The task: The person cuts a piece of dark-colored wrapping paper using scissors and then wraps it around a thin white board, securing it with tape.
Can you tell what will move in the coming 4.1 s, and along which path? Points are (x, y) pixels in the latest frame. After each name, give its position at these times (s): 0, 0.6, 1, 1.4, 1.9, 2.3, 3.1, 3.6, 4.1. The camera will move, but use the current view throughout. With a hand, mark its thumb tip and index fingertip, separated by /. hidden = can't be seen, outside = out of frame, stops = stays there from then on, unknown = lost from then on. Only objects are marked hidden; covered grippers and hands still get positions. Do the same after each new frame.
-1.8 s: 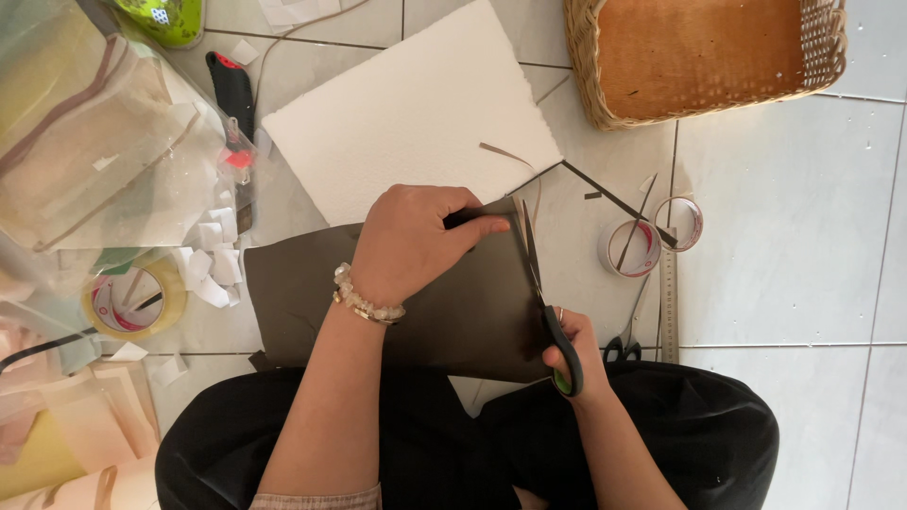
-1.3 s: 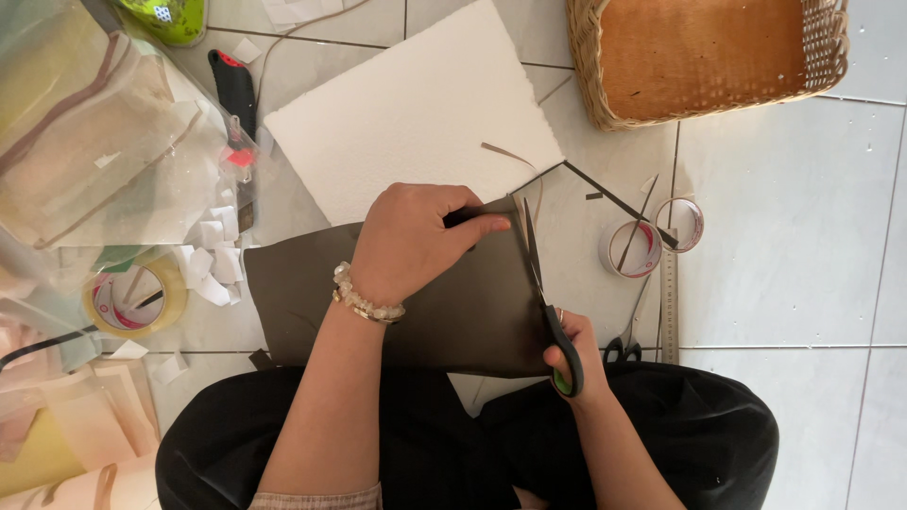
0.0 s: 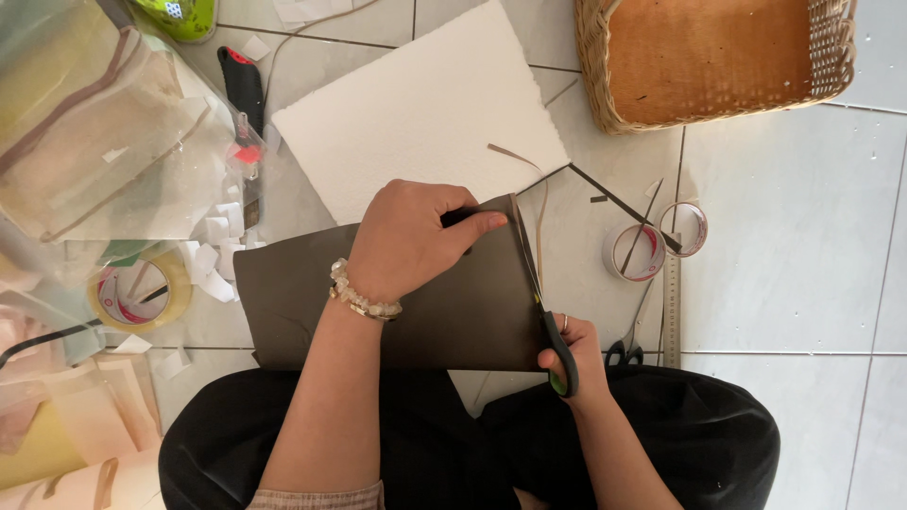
left hand: (495, 215)/(476, 229) (496, 202)/(476, 233) (497, 205)/(472, 235) (494, 203)/(469, 233) (492, 202)/(465, 235) (492, 203)/(465, 235) (503, 216)/(477, 240) (500, 218)/(477, 242) (512, 232)/(484, 253)

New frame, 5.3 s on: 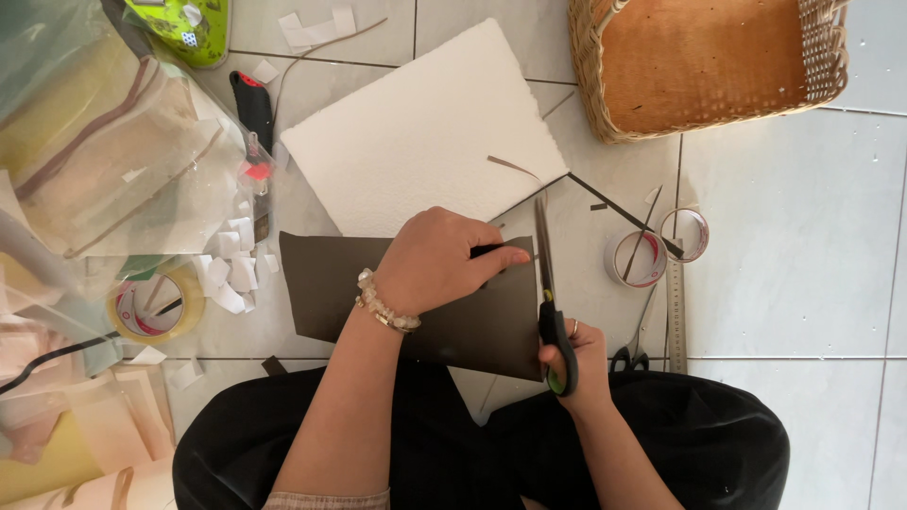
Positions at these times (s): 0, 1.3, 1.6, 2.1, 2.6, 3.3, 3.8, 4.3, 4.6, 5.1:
dark wrapping paper sheet: (419, 299) (311, 408) (412, 300) (664, 278) (754, 284) (768, 288) (758, 315) (703, 311) (641, 262) (524, 316)
black and green scissors: (548, 306) (598, 322) (619, 385) stops
white foam board: (424, 139) (424, 139) (424, 139) (424, 139) (468, 163) (486, 172) (520, 300) (512, 300) (440, 211) (438, 200)
left hand: (519, 249)/(497, 267) (76, 382)/(136, 431) (282, 224)/(317, 228) (391, 206)/(319, 216) (426, 216)/(345, 191) (375, 218)/(338, 169) (346, 309)/(296, 286) (356, 302)/(318, 269) (348, 261)/(315, 216) (345, 243)/(314, 211)
right hand: (533, 348)/(546, 352) (600, 327)/(608, 332) (598, 302)/(501, 271) (714, 321)/(715, 290) (751, 313)/(743, 297) (790, 328)/(789, 306) (776, 343)/(776, 321) (694, 345)/(701, 321) (685, 315)/(685, 292) (570, 318)/(597, 297)

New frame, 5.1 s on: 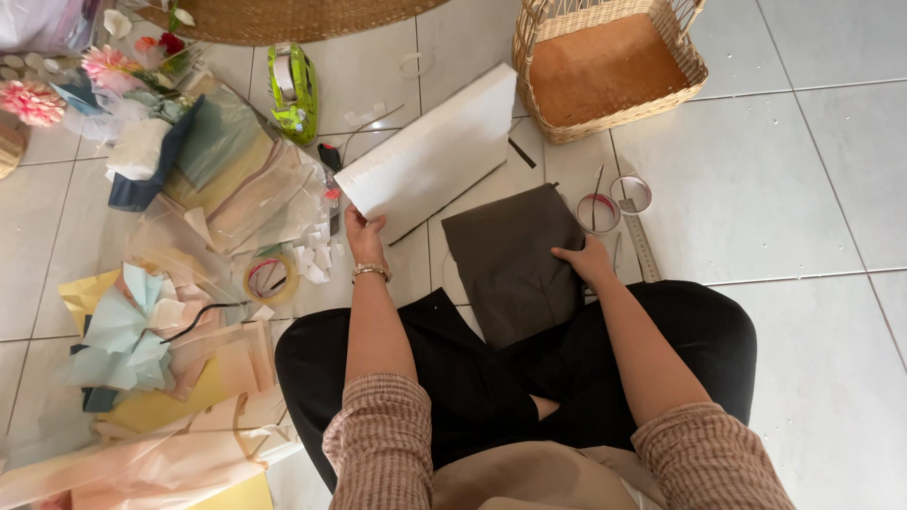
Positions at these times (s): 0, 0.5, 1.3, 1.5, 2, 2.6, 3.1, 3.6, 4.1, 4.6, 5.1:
dark wrapping paper sheet: (516, 262) (505, 265) (589, 292) (583, 317) (520, 239) (515, 217) (519, 223) (511, 221) (520, 208) stops
white foam board: (429, 156) (428, 143) (391, 155) (380, 178) (276, 130) (281, 110) (290, 127) (296, 139) (454, 150) stops
left hand: (386, 220)/(366, 200) (403, 191)/(358, 171) (417, 193)/(403, 179) (432, 204)/(421, 186) (429, 217)/(423, 182) (435, 203)/(415, 169) (427, 194)/(425, 188) (417, 190)/(428, 190) stops
right hand: (545, 250)/(569, 242) (550, 251)/(556, 236) (605, 292)/(577, 266) (594, 306)/(546, 294) (520, 181)/(490, 156) (515, 183)/(487, 154) (522, 192)/(496, 163) (572, 184)/(575, 178) (620, 192)/(629, 194) (615, 184)/(629, 189) (614, 180)/(627, 186)

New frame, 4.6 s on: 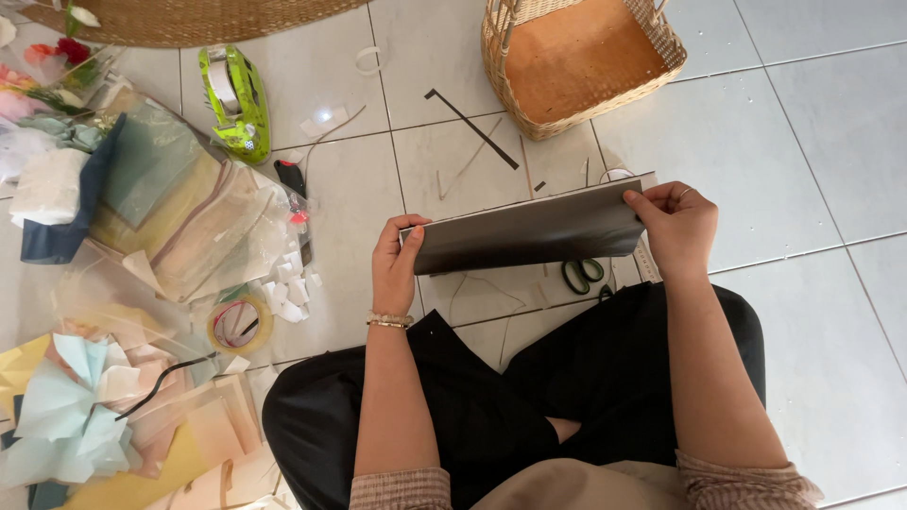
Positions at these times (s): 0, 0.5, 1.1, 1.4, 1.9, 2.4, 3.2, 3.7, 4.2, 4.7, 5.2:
left hand: (416, 226)/(426, 224) (417, 229)/(427, 227) (417, 232)/(424, 229) (415, 229)/(425, 229) (410, 224)/(425, 225) (411, 227)/(424, 228) (425, 236)/(406, 240) (429, 259)/(409, 233) (427, 253)/(408, 230) (425, 243)/(411, 222) (428, 243)/(412, 222)
right hand: (627, 195)/(642, 199) (626, 190)/(640, 196) (627, 195)/(642, 202) (624, 198)/(642, 204) (623, 195)/(646, 199) (627, 192)/(645, 194) (627, 191)/(641, 192) (625, 194)/(638, 194) (622, 191)/(633, 189) (621, 182)/(632, 184) (605, 204)/(627, 194)

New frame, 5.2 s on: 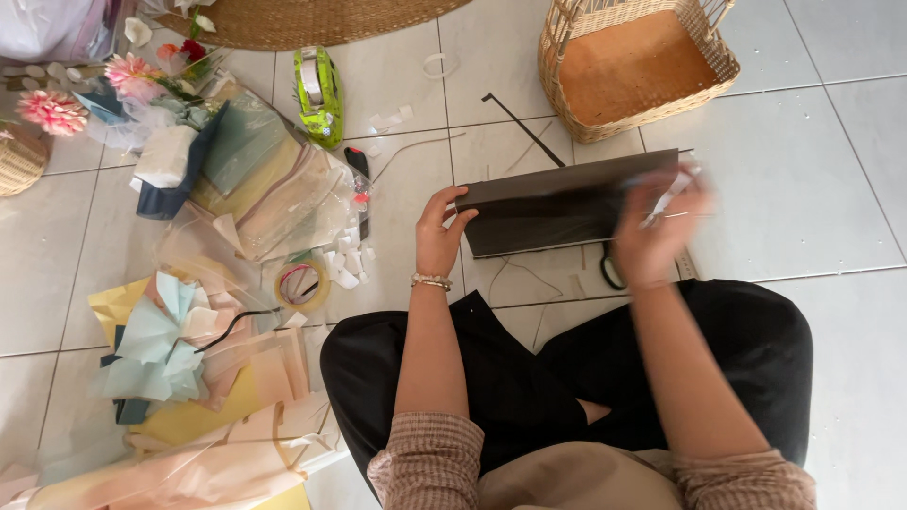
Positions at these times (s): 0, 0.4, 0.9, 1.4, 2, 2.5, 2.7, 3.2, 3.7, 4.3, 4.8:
right hand: (646, 175)/(667, 164) (492, 234)/(471, 210) (582, 199)/(571, 181) (628, 189)/(619, 179) (655, 184)/(657, 174) (468, 217)/(468, 207) (470, 204)/(470, 209) (521, 204)/(526, 208) (596, 192)/(597, 191) (648, 182)/(646, 177) (672, 176)/(674, 169)

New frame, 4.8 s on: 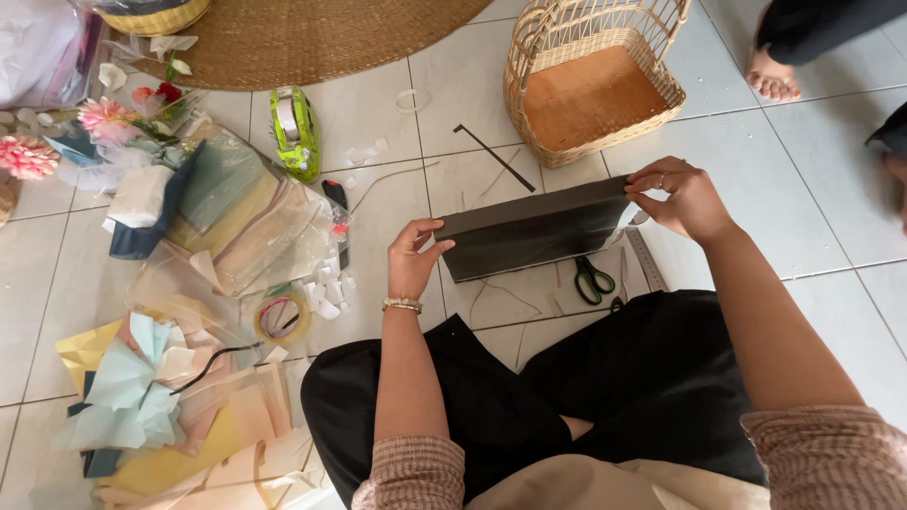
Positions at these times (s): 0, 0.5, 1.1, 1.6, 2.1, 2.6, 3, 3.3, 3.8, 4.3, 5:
dark wrapping paper sheet: (533, 229) (546, 223) (535, 223) (534, 225) (524, 219) (473, 183) (501, 196) (516, 207) (517, 225) (467, 234) (498, 227)
white foam board: (539, 224) (552, 219) (541, 218) (538, 220) (530, 213) (482, 175) (506, 189) (522, 199) (521, 217) (472, 229) (502, 223)
white tape roll with red core: hidden hidden hidden hidden (606, 225) (606, 225) (602, 230) (617, 225) (648, 197) (634, 222) (590, 275)
left hand: (455, 242)/(441, 224) (455, 243)/(441, 226) (456, 242)/(441, 224) (455, 242)/(440, 223) (438, 242)/(421, 222) (390, 235)/(369, 228) (427, 243)/(413, 231) (439, 250)/(428, 237) (434, 257)/(419, 244) (401, 259)/(373, 260) (599, 317)/(570, 264)
right hand: (631, 196)/(631, 190) (451, 237)/(452, 237) (504, 225)/(511, 223) (601, 198)/(608, 194) (678, 239)/(681, 240) (631, 254)/(633, 246) (600, 253)/(599, 246) (610, 242)/(616, 235) (652, 215)/(665, 202) (650, 248)/(645, 243) (613, 269)/(597, 287)

